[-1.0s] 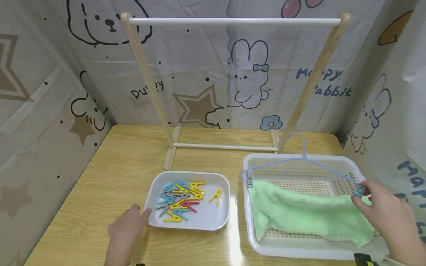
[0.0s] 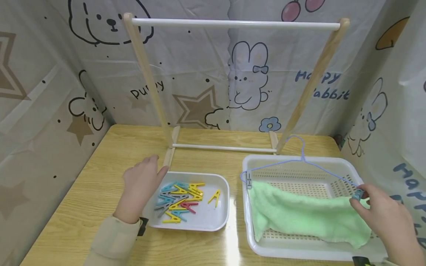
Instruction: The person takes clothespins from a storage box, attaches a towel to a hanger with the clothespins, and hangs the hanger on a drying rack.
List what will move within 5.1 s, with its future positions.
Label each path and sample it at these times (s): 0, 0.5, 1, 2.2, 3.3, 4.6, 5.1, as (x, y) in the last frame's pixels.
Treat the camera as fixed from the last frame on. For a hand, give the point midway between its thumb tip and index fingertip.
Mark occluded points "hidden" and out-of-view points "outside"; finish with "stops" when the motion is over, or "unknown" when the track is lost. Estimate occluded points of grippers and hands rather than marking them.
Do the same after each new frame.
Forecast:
teal clothespin: (357, 195) (358, 195) (359, 197) (361, 199) (365, 201) (369, 204) (369, 204)
left hand: (160, 162) (174, 153) (192, 143) (231, 146) (257, 157) (274, 168) (278, 171)
right hand: (345, 194) (346, 194) (347, 195) (349, 196) (352, 199) (356, 202) (356, 202)

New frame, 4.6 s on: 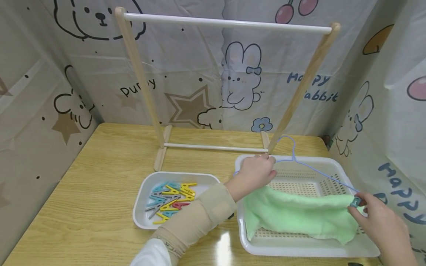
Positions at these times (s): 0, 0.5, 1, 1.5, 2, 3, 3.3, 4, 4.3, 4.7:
blue wire hanger: (294, 160) (294, 160) (294, 160) (294, 160) (294, 161) (298, 157) (300, 157) (310, 156) (316, 158) (323, 159)
left hand: (266, 168) (270, 171) (270, 170) (265, 168) (261, 169) (265, 164) (267, 165) (274, 164) (277, 165) (282, 163)

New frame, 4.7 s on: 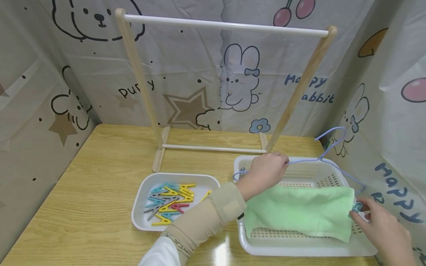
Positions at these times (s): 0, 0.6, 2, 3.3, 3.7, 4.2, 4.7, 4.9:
blue wire hanger: (320, 159) (327, 157) (326, 146) (319, 131) (309, 123) (295, 116) (283, 114) (282, 115)
light green towel: (298, 209) (298, 205) (295, 187) (290, 180) (283, 176) (269, 172) (259, 170) (258, 170)
teal clothespin: (357, 207) (359, 207) (365, 197) (372, 190) (369, 189) (366, 188) (359, 179) (356, 176)
gray clothespin: (243, 172) (245, 170) (236, 162) (220, 153) hidden hidden hidden hidden
left hand: (281, 163) (286, 160) (280, 151) (267, 138) (258, 131) (243, 126) (232, 123) (230, 124)
right hand: (344, 203) (346, 203) (354, 194) (365, 185) (362, 185) (359, 184) (353, 176) (349, 172)

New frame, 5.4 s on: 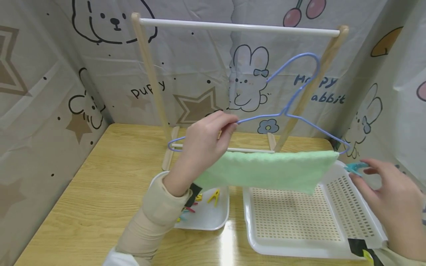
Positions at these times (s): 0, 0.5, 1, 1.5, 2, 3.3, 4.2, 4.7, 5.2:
blue wire hanger: (284, 114) (280, 115) (277, 116) (277, 118) (278, 120) (287, 127) (286, 132) (288, 134) (284, 134)
light green towel: (262, 170) (259, 170) (258, 172) (257, 173) (258, 172) (261, 177) (262, 182) stops
teal clothespin: (355, 168) (343, 163) (344, 161) (342, 160) (341, 158) (338, 164) (336, 174) hidden hidden
left hand: (232, 124) (228, 125) (225, 126) (226, 128) (226, 129) (232, 134) (233, 137) (235, 139) (231, 139)
right hand: (349, 164) (334, 159) (340, 158) (340, 158) (339, 158) (335, 163) (326, 155) (305, 150) (299, 144)

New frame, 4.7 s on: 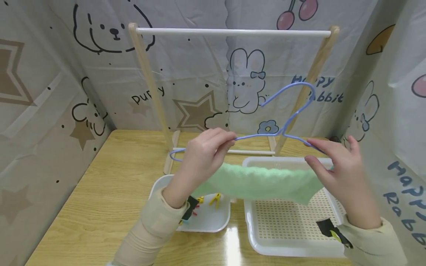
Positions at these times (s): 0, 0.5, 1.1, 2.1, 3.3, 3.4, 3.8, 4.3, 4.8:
blue wire hanger: (282, 134) (278, 134) (277, 132) (288, 120) (295, 113) (296, 113) (298, 112) (299, 110) (297, 107)
light green towel: (259, 183) (256, 184) (255, 182) (260, 175) (264, 169) (264, 169) (266, 169) stops
gray clothespin: hidden hidden hidden (198, 142) (203, 134) (204, 133) (206, 132) stops
left hand: (230, 140) (227, 140) (217, 140) (173, 151) (148, 201) (148, 204) (146, 210) (146, 212) (145, 214)
right hand: (300, 149) (293, 143) (292, 140) (304, 132) (312, 127) (313, 127) (316, 125) (318, 124) (315, 120)

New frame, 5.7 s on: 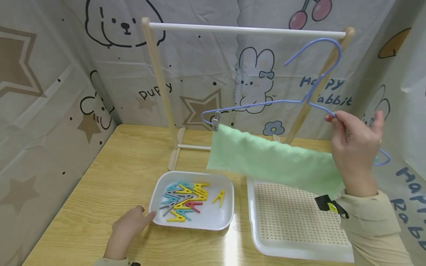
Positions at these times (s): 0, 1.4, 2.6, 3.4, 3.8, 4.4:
blue wire hanger: (307, 101) (292, 89) (289, 83) (287, 79) (285, 79) (286, 74)
light green towel: (275, 163) (267, 151) (264, 146) (264, 144) (263, 143) (263, 139)
teal clothespin: hidden (360, 145) (355, 140) (351, 138) (349, 136) (349, 130)
gray clothespin: (216, 122) (210, 113) (209, 108) (211, 103) (210, 103) (213, 97)
right hand: (324, 116) (311, 103) (306, 97) (304, 94) (301, 93) (303, 87)

